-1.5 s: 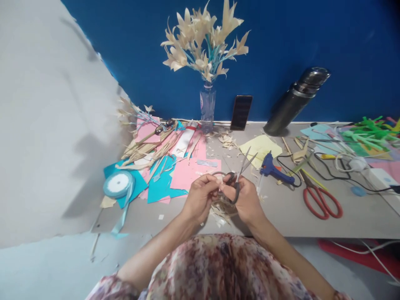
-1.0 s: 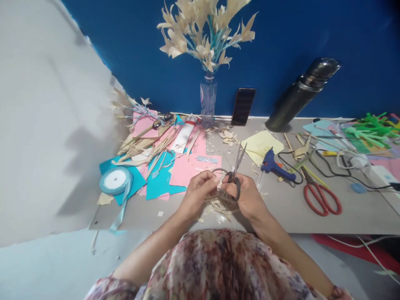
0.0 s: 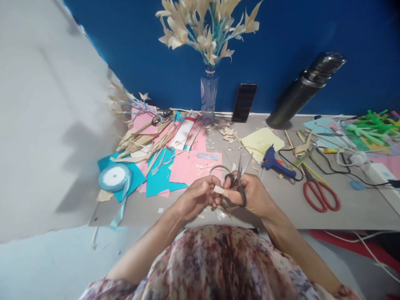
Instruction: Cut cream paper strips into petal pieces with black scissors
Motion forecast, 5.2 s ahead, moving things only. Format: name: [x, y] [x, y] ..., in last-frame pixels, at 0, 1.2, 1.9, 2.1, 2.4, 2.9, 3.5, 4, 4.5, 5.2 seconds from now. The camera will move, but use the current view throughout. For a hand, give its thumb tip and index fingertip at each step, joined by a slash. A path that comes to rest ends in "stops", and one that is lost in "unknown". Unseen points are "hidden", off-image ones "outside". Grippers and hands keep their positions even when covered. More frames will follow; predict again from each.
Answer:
black-handled scissors: [238, 179] [240, 180] [241, 179] [249, 178] [247, 181] [249, 180] [250, 177] [247, 177] [235, 187] [245, 172]
small cream petal piece: [219, 190] [219, 191] [220, 190] [221, 188] [224, 192] [223, 188] [225, 183] [221, 177] [215, 176] [223, 180]
left hand: [213, 185]/[218, 190] [225, 196]/[221, 196] [225, 191]/[220, 195] [223, 189]/[219, 194] [225, 192]/[219, 197] [225, 191]/[220, 195] [216, 183]/[216, 187] [228, 181]/[224, 180] [216, 180]/[211, 180] [218, 180]/[215, 181]
right hand: [220, 194]/[226, 190] [222, 195]/[228, 191] [222, 194]/[226, 188] [230, 191]/[232, 187] [227, 192]/[231, 187] [228, 188]/[231, 186] [228, 183]/[232, 183] [228, 183]/[232, 181] [233, 202]/[229, 200] [226, 180]/[229, 179]

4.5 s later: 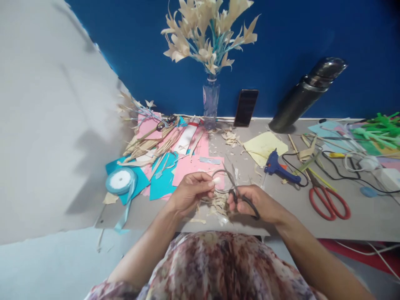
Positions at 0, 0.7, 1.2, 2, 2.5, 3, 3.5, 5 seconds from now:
black-handled scissors: [236, 192] [246, 177] [233, 203] [232, 203] [232, 203] [238, 200] [237, 206] [221, 196]
small cream petal piece: [216, 181] [224, 184] [215, 179] [215, 180] [216, 181] [215, 182] [216, 186] [211, 173]
left hand: [216, 184]/[212, 185] [219, 184]/[216, 186] [214, 175]/[210, 179] [214, 176]/[212, 179] [215, 177]/[212, 180] [215, 178]/[212, 181] [216, 181]/[212, 184] [212, 176]/[209, 181]
right hand: [234, 207]/[231, 205] [226, 184]/[230, 184] [233, 216]/[230, 219] [226, 218]/[235, 224] [226, 222]/[239, 225] [231, 215]/[240, 220] [234, 221]/[248, 230] [216, 207]/[218, 213]

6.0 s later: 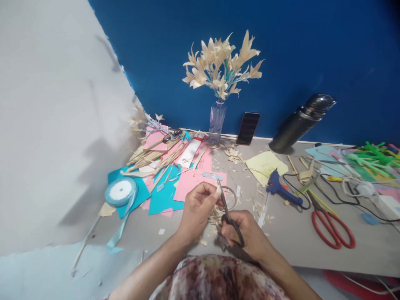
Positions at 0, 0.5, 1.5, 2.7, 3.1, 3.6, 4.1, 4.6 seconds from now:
black-handled scissors: [227, 214] [227, 216] [227, 217] [228, 218] [228, 219] [228, 219] [247, 200] [249, 195]
small cream petal piece: [219, 190] [218, 191] [218, 188] [219, 191] [218, 193] [220, 193] [225, 200] [233, 199]
left hand: [221, 192]/[216, 199] [221, 193]/[216, 199] [219, 191]/[216, 196] [223, 194]/[218, 199] [221, 195]/[216, 201] [223, 195]/[218, 200] [227, 196]/[222, 201] [231, 198]/[226, 199]
right hand: [222, 230]/[229, 240] [220, 230]/[231, 241] [222, 230]/[228, 240] [226, 233]/[230, 246] [223, 232]/[231, 246] [223, 231]/[232, 245] [230, 209]/[231, 206] [230, 200]/[234, 195]

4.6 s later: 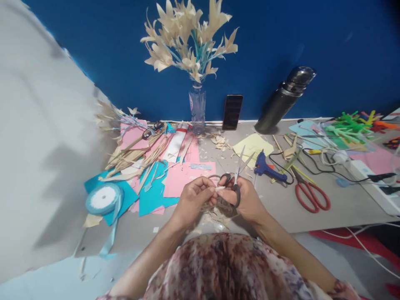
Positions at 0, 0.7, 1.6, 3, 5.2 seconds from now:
black-handled scissors: [235, 183] [235, 178] hidden [223, 189] [277, 193]
small cream petal piece: [219, 189] [219, 193] [216, 158] hidden hidden
left hand: [218, 189]/[213, 190] [216, 191]/[213, 194] [218, 160]/[215, 164] [235, 188]/[242, 187] unknown

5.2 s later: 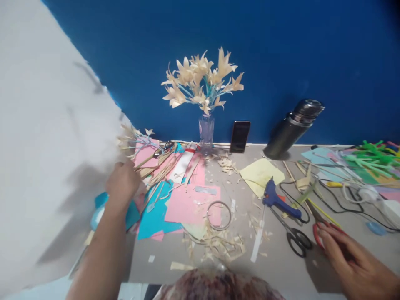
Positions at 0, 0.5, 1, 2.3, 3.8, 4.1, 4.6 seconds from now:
long greenish-cream husk strip: hidden hidden [191, 198] [213, 202] [210, 211] [211, 212] [211, 208]

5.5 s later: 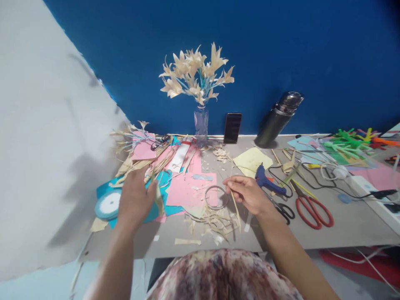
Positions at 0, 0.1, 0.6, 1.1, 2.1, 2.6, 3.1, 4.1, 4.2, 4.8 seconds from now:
black-handled scissors: [283, 210] [283, 210] [283, 210] [283, 210] [297, 217] [226, 205] [227, 206] [232, 200] stops
thin cream strip: [236, 208] [230, 210] [208, 206] [222, 237] [207, 203] [204, 197] [201, 198] [196, 206] [195, 207] [195, 211]
left hand: [158, 178]/[157, 172] [181, 178]/[183, 174] [208, 186]/[201, 192] [213, 225]/[223, 217] [217, 190]/[217, 192] [206, 195]/[209, 197] [207, 192]/[208, 199] [200, 198]/[195, 205] [201, 199]/[196, 206] [199, 204]/[193, 211]
right hand: [227, 182]/[223, 184] [218, 188]/[214, 191] [209, 211]/[207, 217] [216, 242]/[223, 246] [293, 225]/[285, 225] [221, 218]/[226, 215] [221, 217]/[228, 219] [227, 210]/[234, 214] [227, 212]/[234, 214] [229, 211]/[239, 217]

